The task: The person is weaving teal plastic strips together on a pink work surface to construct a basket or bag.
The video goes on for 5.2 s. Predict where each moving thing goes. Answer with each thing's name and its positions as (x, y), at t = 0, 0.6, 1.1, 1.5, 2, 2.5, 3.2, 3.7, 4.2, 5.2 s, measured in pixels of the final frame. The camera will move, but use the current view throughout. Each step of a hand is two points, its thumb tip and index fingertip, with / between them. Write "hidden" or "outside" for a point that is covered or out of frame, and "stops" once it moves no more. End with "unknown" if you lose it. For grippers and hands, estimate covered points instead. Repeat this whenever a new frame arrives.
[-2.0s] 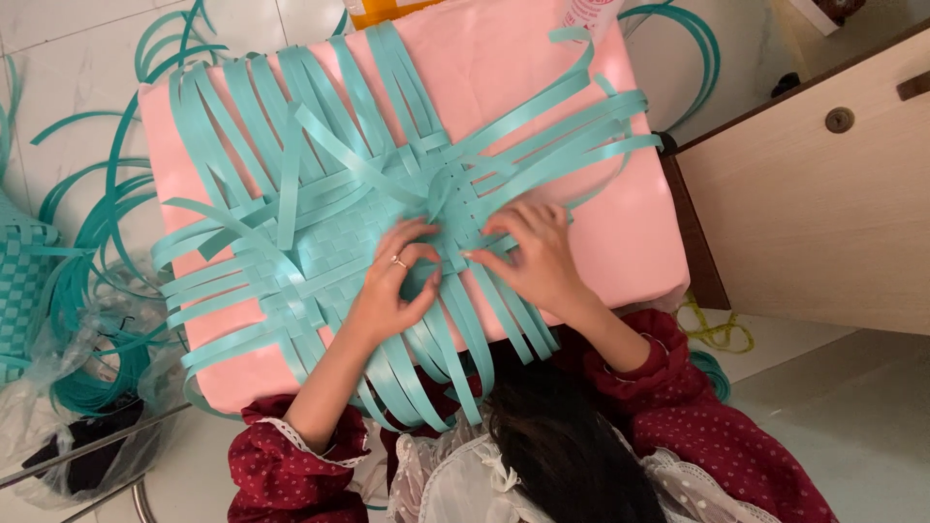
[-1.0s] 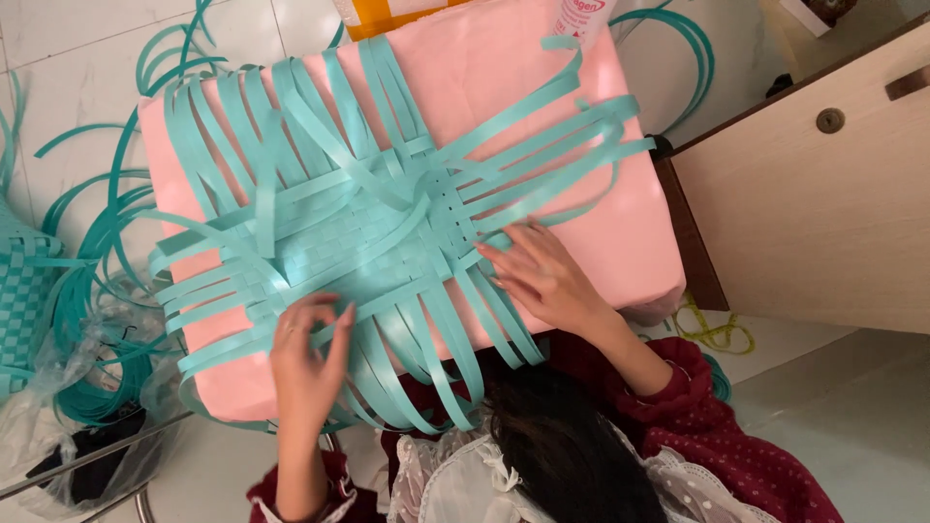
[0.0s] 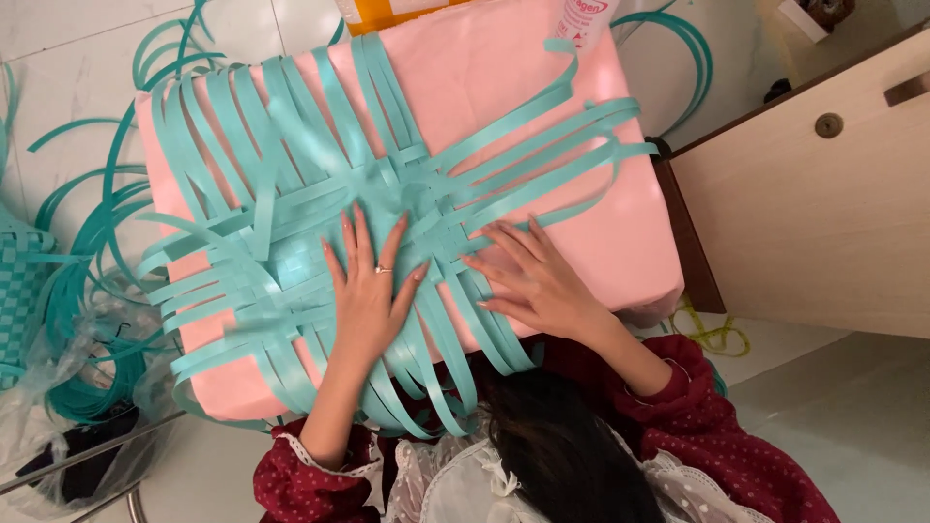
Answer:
left hand: (424, 267)/(404, 216) (428, 277)/(420, 237) (428, 276)/(431, 245) (459, 299)/(470, 262) (457, 292)/(471, 255) (451, 288)/(474, 252) (466, 292)/(474, 264) (405, 247)/(410, 231) (346, 169)/(320, 130) (421, 171)/(424, 129)
right hand: (478, 303)/(461, 260) (479, 300)/(466, 259) (477, 306)/(460, 261) (478, 304)/(461, 260) (482, 310)/(467, 264) (482, 314)/(476, 255) (487, 320)/(471, 308) (514, 297)/(503, 281) (507, 188)/(489, 171) (456, 151)/(450, 126)

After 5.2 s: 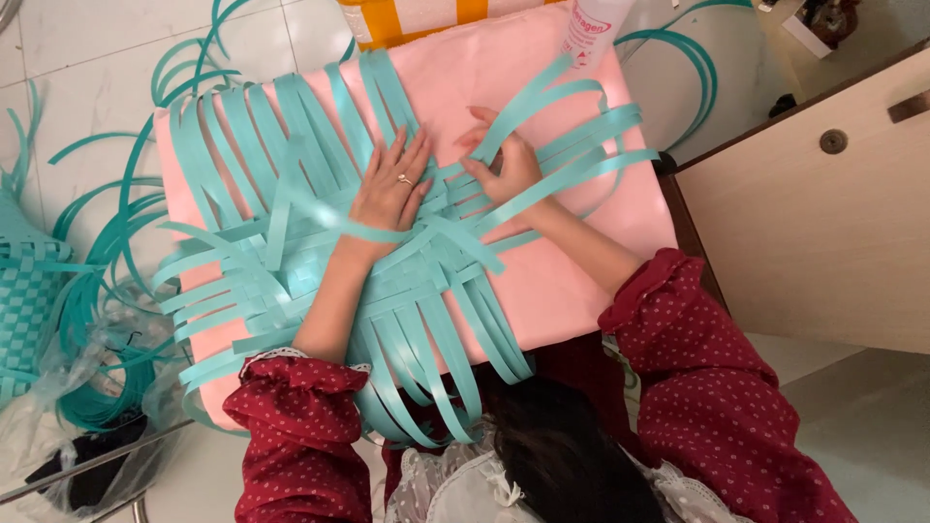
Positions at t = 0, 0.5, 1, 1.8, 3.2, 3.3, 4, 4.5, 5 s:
left hand: (430, 180)/(433, 140) (429, 183)/(430, 141) (430, 182)/(418, 128) (421, 176)/(420, 157) (251, 168)/(178, 128) (378, 254)/(350, 235) (485, 265)/(443, 177) (480, 269)/(444, 155) (468, 279)/(426, 154)
right hand: (464, 161)/(458, 137) (469, 164)/(494, 104) (469, 164)/(492, 103) (468, 164)/(492, 106) (537, 247)/(525, 241) (523, 298)/(515, 288) (526, 202)/(504, 162) (416, 229)/(417, 168) (459, 224)/(452, 166)

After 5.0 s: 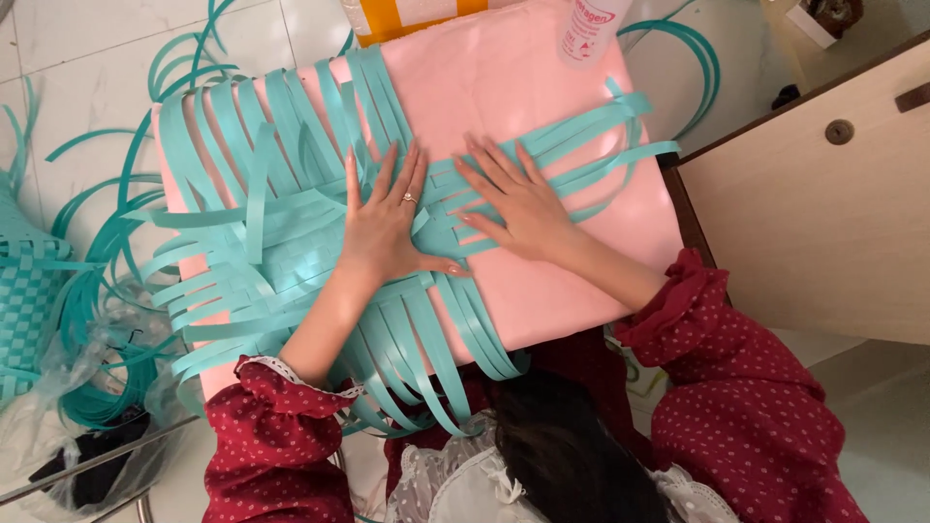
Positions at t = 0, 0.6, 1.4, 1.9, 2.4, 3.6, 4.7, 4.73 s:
left hand: (469, 276)/(425, 150) (471, 281)/(431, 156) (472, 281)/(432, 155) (471, 276)/(432, 157) (470, 282)/(434, 155) (494, 321)/(487, 213) (201, 389)/(194, 379) (207, 396)/(199, 388)
right hand: (460, 220)/(452, 161) (554, 207)/(548, 149) (650, 151)/(677, 150) (475, 221)/(459, 199) (512, 180)/(507, 130) (549, 170)/(555, 110) (462, 477)/(417, 470) (452, 479)/(411, 472)

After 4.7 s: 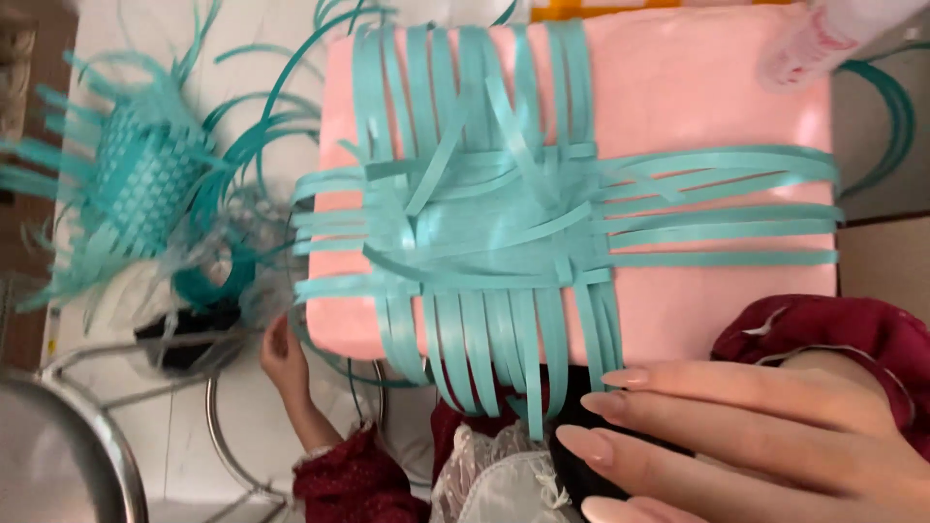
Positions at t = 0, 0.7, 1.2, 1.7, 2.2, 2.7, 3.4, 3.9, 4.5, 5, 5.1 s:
light teal woven basket base with loose strip ends: (485, 221) (485, 221) (485, 221) (485, 221) (485, 221) (501, 213) (528, 219) (541, 221) (528, 162) outside outside
long dark teal plastic strip: hidden hidden (227, 265) (296, 337) (569, 268) (604, 432) (547, 430) (561, 438) (610, 393) (572, 190) (572, 176)
left hand: (289, 323)/(282, 314) (222, 299)/(219, 321) (200, 285)/(191, 291) (327, 349)/(321, 334) (455, 187)/(445, 162) (388, 224)/(351, 201) (397, 171)/(361, 201) (391, 180)/(353, 196) (316, 102)/(303, 95) unknown
right hand: (624, 496)/(581, 476) (669, 417)/(652, 341) (678, 286)/(681, 263) (646, 291)/(626, 232) outside (821, 254)/(807, 236) (628, 126)/(667, 126) (625, 141)/(667, 139) (683, 92)/(717, 33) (701, 65)/(731, 58) (701, 70)/(718, 65)

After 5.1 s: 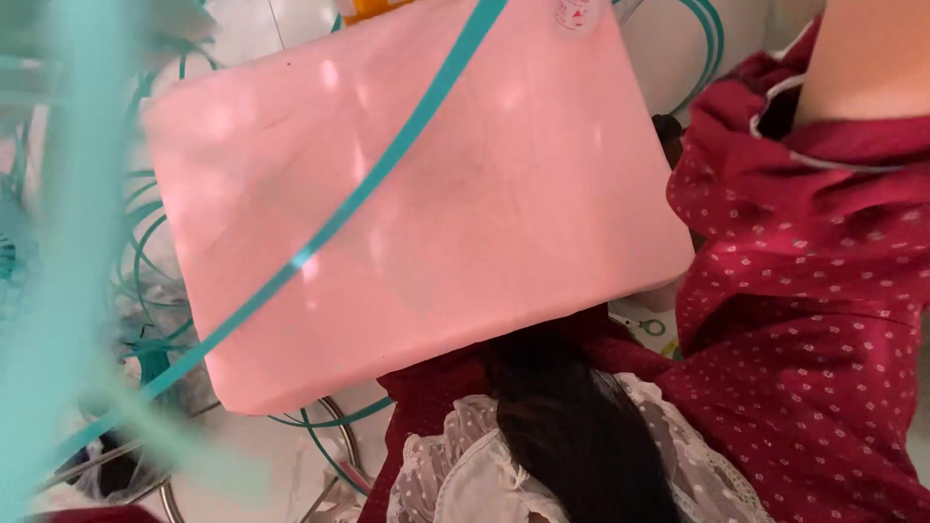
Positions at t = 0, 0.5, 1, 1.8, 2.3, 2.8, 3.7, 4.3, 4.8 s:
light teal woven basket base with loose strip ends: (51, 87) (358, 243) (366, 241) (371, 244) (367, 240) (358, 211) (346, 188) (342, 184) (336, 186)
long dark teal plastic strip: (356, 200) (581, 140) (570, 116) (563, 119) (560, 119) (564, 120) (548, 143) (489, 178) (470, 168)
right hand: (437, 73)/(445, 66) (491, 232)/(493, 234) (524, 247)/(547, 265) (503, 262)/(484, 239) (527, 253)/(564, 261) (486, 224)/(496, 213) (582, 356)/(544, 282) (259, 257)/(237, 234) (255, 262)/(277, 278)

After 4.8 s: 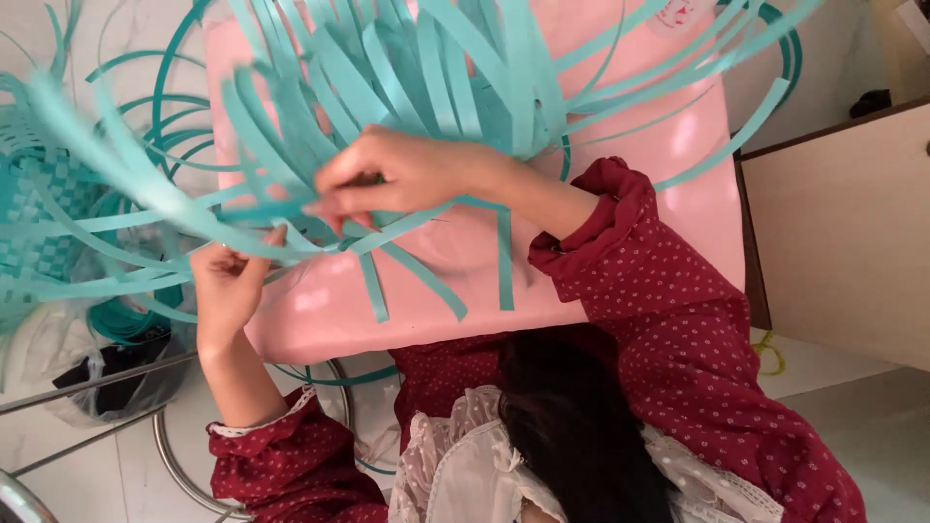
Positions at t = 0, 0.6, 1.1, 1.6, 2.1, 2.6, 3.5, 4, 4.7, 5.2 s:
light teal woven basket base with loose strip ends: (407, 145) (404, 146) (405, 146) (409, 137) (411, 135) (412, 133) (412, 126) (413, 126) (416, 93) (412, 90)
long dark teal plastic strip: (564, 153) (566, 144) (581, 136) (468, 213) (471, 212) (468, 210) (433, 203) (434, 203) (443, 160) (448, 148)
left hand: (282, 240)/(282, 255) (276, 220)/(276, 243) (270, 213)/(273, 237) (241, 217)/(209, 225) (186, 300)/(244, 239) (240, 226)/(245, 191) (166, 297)/(183, 289) (137, 328)/(144, 322) (279, 173)/(173, 132) (302, 163)/(260, 166)
right hand: (322, 210)/(339, 231) (328, 235)/(317, 221) (409, 286)/(411, 271) (349, 227)/(360, 209) (342, 225)/(354, 212) (335, 223)/(350, 211) (359, 229)/(363, 216) (380, 228)/(382, 224) (339, 162)/(341, 162) (345, 152)/(349, 153)

